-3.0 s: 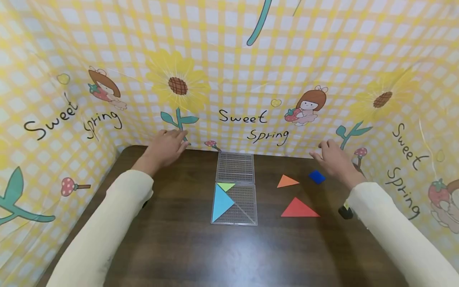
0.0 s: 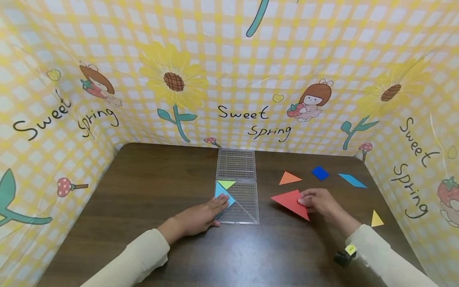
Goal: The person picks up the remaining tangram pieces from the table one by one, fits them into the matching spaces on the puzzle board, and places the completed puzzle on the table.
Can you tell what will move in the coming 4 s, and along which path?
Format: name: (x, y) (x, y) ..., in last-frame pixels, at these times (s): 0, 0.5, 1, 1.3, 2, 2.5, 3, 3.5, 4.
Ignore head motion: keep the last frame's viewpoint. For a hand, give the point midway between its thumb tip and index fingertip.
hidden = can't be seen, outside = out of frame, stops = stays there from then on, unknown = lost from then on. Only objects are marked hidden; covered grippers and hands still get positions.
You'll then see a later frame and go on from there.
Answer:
large red triangle: (293, 203) (284, 195) (277, 192) (267, 193) (250, 197) (242, 206) (237, 212) stops
right hand: (289, 196) (281, 189) (273, 186) (264, 187) (246, 190) (239, 197) (234, 203) (233, 207) (233, 207)

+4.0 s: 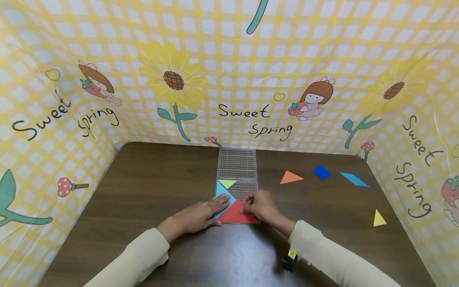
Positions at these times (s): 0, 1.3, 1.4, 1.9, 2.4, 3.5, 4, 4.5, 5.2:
right hand: (234, 207) (232, 208) (232, 208) (233, 209) (233, 211) (308, 170) (325, 165) (340, 172) (341, 176)

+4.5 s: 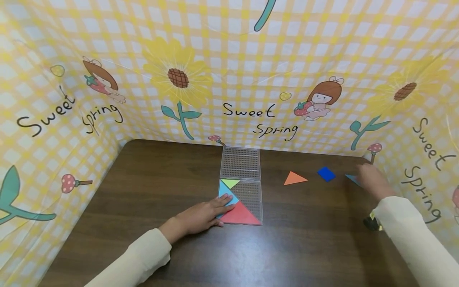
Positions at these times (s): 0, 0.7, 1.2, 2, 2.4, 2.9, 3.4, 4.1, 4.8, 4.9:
blue parallelogram: (354, 179) (356, 179) (357, 182) (354, 171) (343, 165) (320, 161) (300, 165) (277, 172) (264, 182) (263, 184)
right hand: (345, 174) (346, 178) (348, 180) (346, 165) (334, 158) (315, 153) (294, 157) (270, 164) (256, 173) (255, 176)

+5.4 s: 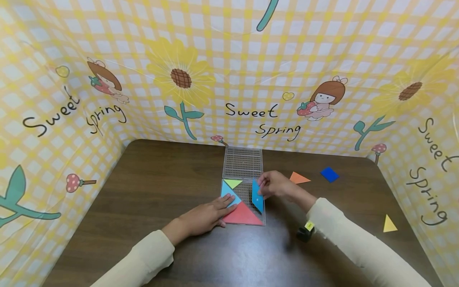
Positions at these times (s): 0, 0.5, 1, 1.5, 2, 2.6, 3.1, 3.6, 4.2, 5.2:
blue parallelogram: (257, 197) (257, 205) stops
right hand: (250, 189) (250, 197) (251, 199) (250, 200) (251, 202) (253, 202) (254, 203) (254, 203) (276, 184) (304, 169)

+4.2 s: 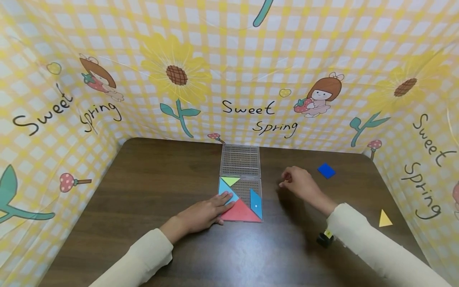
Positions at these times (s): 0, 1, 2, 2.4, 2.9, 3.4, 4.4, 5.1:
dark blue square: (326, 171) (326, 171) (326, 171) (326, 170) (331, 171) (335, 171) (297, 151) (272, 156)
right hand: (273, 181) (301, 166) (313, 162) (315, 167) (322, 171) (326, 165) (295, 149) (268, 152)

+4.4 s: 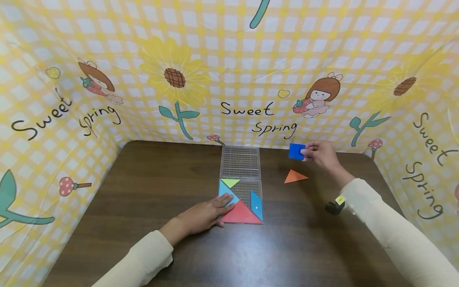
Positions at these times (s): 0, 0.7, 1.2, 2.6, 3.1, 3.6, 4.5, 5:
dark blue square: (297, 151) (272, 157) (255, 169) (240, 188) stops
right hand: (294, 149) (268, 153) (249, 163) (233, 183) (233, 183) (232, 183) (294, 184) (333, 192)

